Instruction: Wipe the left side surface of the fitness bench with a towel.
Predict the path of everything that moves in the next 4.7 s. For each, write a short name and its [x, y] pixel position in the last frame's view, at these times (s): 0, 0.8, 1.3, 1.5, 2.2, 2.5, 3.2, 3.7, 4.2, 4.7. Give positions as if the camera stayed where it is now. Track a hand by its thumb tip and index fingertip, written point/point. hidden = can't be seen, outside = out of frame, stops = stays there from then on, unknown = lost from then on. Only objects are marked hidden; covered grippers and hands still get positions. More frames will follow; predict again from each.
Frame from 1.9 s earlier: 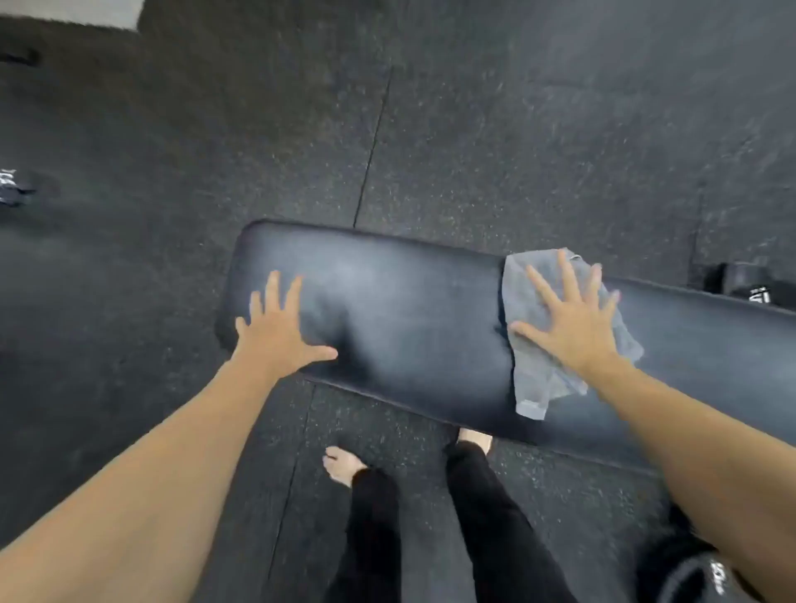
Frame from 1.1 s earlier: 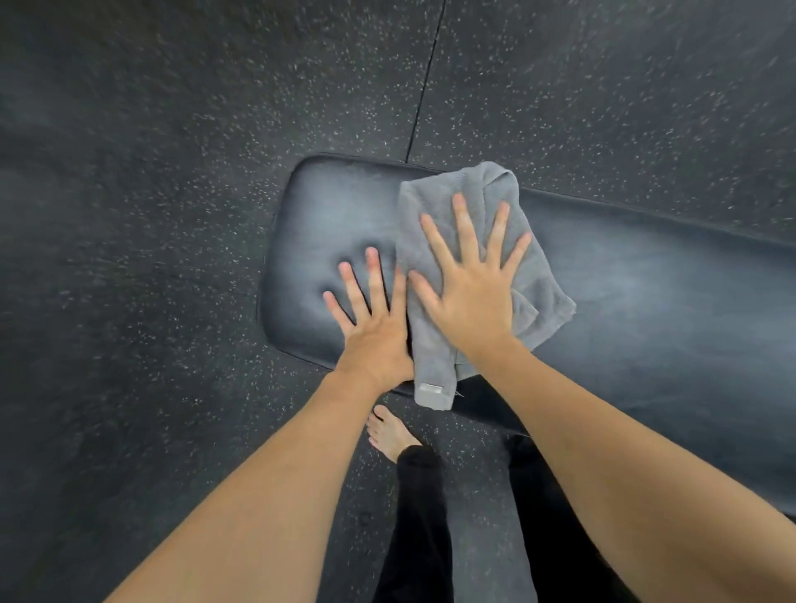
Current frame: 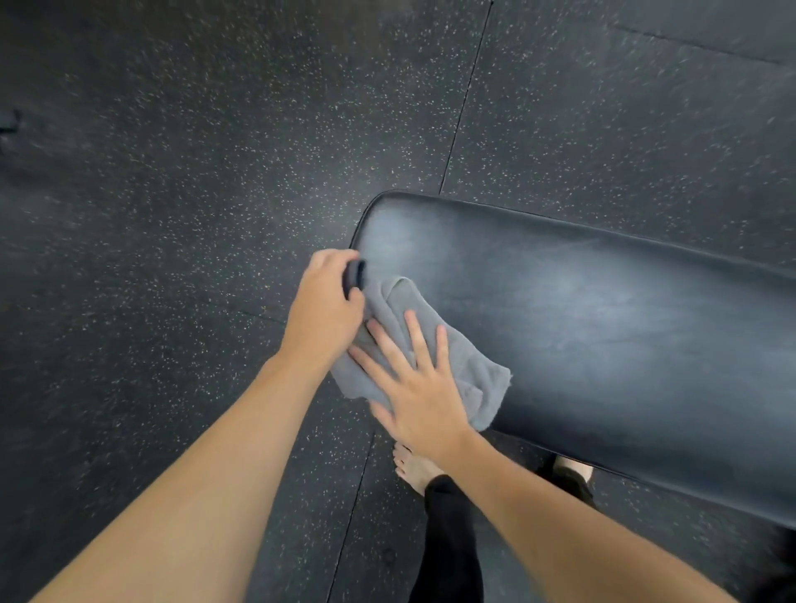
grey towel: [423, 354] [579, 272] [565, 410] [669, 427] [725, 318] outside outside outside outside outside
left hand: [348, 286]/[357, 248] [472, 393]/[440, 258] [470, 391]/[442, 259] [473, 386]/[451, 258] [616, 403]/[629, 284] [655, 429]/[645, 284] [675, 405]/[681, 304] outside outside outside
right hand: [372, 391]/[362, 341] [548, 237]/[556, 204] [518, 449]/[518, 396] [632, 449]/[636, 400] [681, 286]/[701, 251] [785, 291]/outside [772, 499]/[786, 448] outside outside outside

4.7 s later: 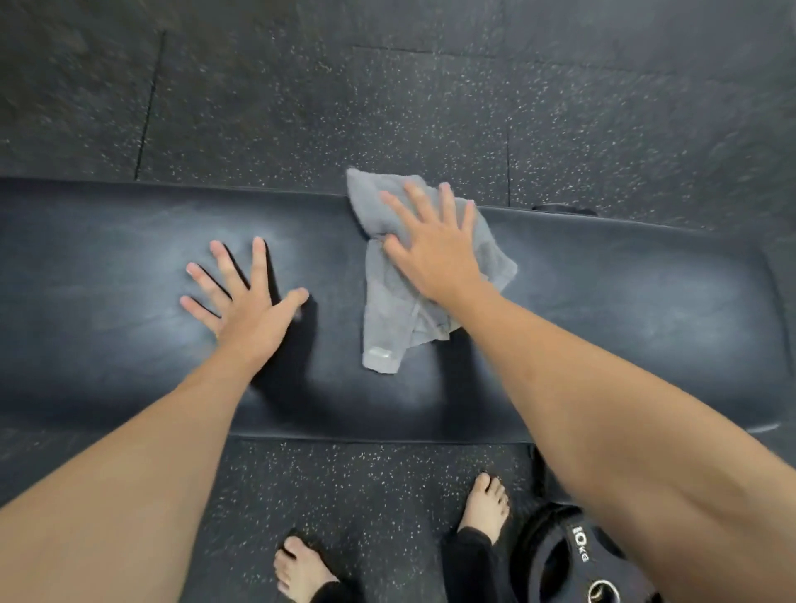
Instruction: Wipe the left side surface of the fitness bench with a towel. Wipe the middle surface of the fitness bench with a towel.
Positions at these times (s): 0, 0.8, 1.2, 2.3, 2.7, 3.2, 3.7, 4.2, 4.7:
grey towel: [420, 261] [591, 382] [590, 379] [625, 384] [727, 381] [658, 272] [753, 348] [693, 367] [620, 278]
left hand: [309, 295]/[260, 241] [308, 283]/[255, 250] [499, 282]/[476, 241] [495, 281]/[474, 241] [597, 263]/[582, 219] [582, 269]/[573, 222] [585, 270]/[575, 224] [589, 267]/[575, 224] [468, 346]/[421, 212]
right hand: [389, 236]/[388, 194] [557, 385]/[563, 339] [554, 382]/[561, 338] [583, 401]/[588, 349] [698, 378]/[703, 330] [638, 223]/[637, 205] [740, 320]/[755, 288] [646, 345]/[658, 304] [584, 239]/[584, 227]

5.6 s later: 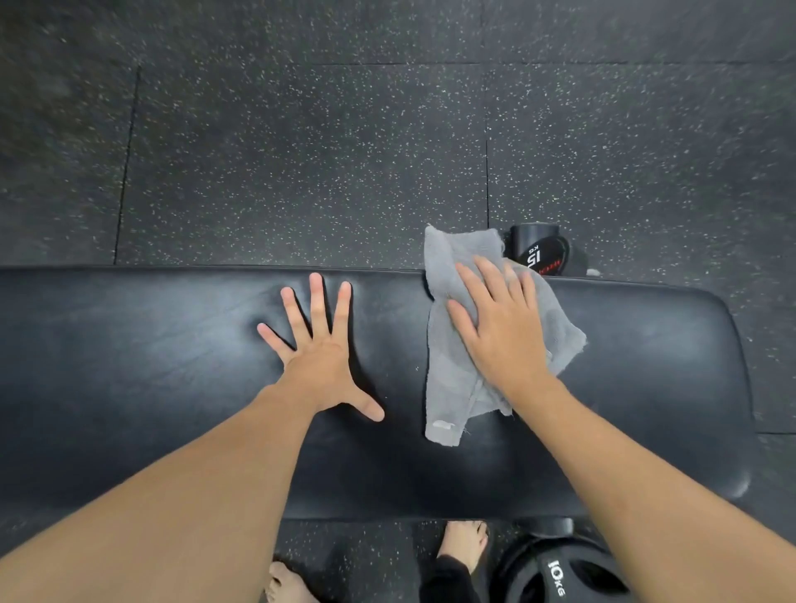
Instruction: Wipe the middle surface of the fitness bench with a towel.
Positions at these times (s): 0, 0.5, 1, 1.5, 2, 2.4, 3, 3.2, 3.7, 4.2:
grey towel: [491, 326] [421, 332] [198, 305] [210, 315] [121, 291] [157, 303] [51, 307] outside outside outside
left hand: [390, 423]/[342, 283] [361, 399]/[335, 281] [135, 382]/[61, 278] [124, 386]/[66, 281] [135, 372]/[40, 283] [132, 370]/[64, 279] outside outside outside outside
right hand: [454, 300]/[462, 275] [381, 303]/[389, 270] [154, 257]/[175, 269] [175, 294]/[199, 266] [56, 254]/[88, 269] [110, 280]/[143, 261] [4, 272]/[52, 267] outside outside outside

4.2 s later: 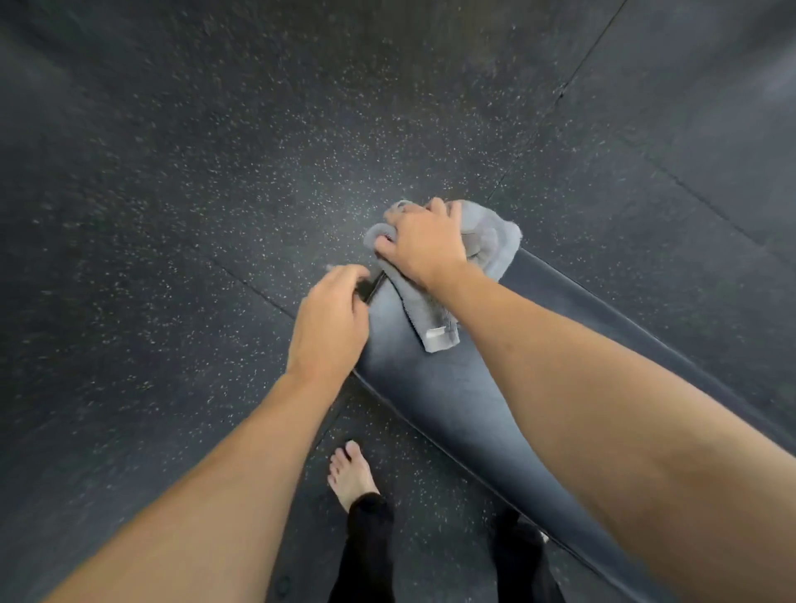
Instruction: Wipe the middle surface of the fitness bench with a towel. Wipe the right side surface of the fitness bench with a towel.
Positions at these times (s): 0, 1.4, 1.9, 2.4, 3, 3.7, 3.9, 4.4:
grey towel: [445, 259] [638, 547] [621, 529] outside outside outside outside outside
left hand: [346, 298]/[365, 275] [585, 477]/[542, 388] [571, 470]/[542, 389] [577, 479]/[543, 392] outside outside outside outside
right hand: [384, 231]/[396, 232] [578, 572]/[604, 523] [565, 552]/[586, 516] outside/[697, 589] outside outside outside outside

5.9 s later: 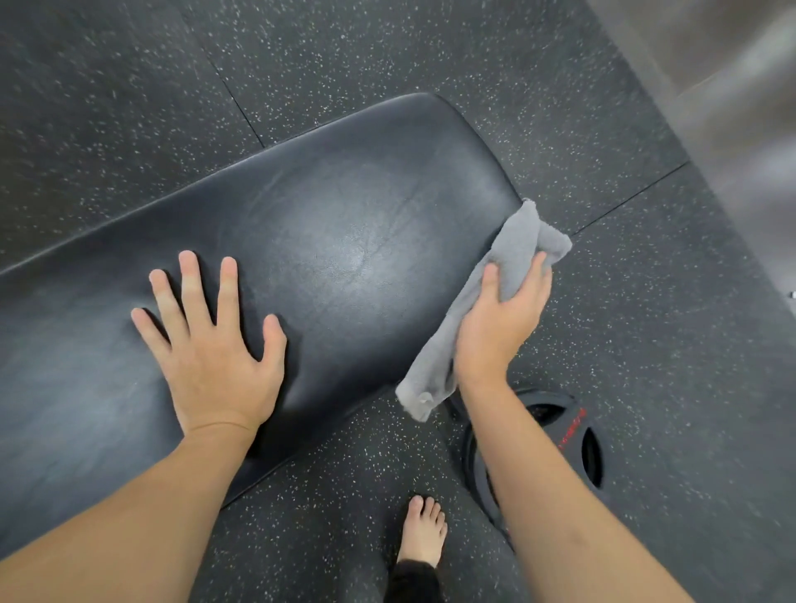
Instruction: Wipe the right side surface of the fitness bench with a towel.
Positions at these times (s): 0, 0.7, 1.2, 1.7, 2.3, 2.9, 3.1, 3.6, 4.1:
grey towel: [488, 298] [463, 279] [509, 259] [456, 143] [502, 287] [291, 283] [244, 237] [165, 257] [343, 176]
left hand: [263, 317]/[219, 264] [279, 251]/[260, 226] [344, 214]/[319, 164] [342, 217]/[320, 164] [346, 215]/[320, 165] [54, 369]/[18, 322] stops
right hand: [494, 264]/[538, 247] [419, 303]/[445, 259] [514, 208]/[512, 217] [419, 91]/[414, 98] [521, 247]/[544, 240] [186, 286]/[216, 225] [128, 233]/[160, 199] [26, 247]/[96, 251] [262, 125]/[300, 152]

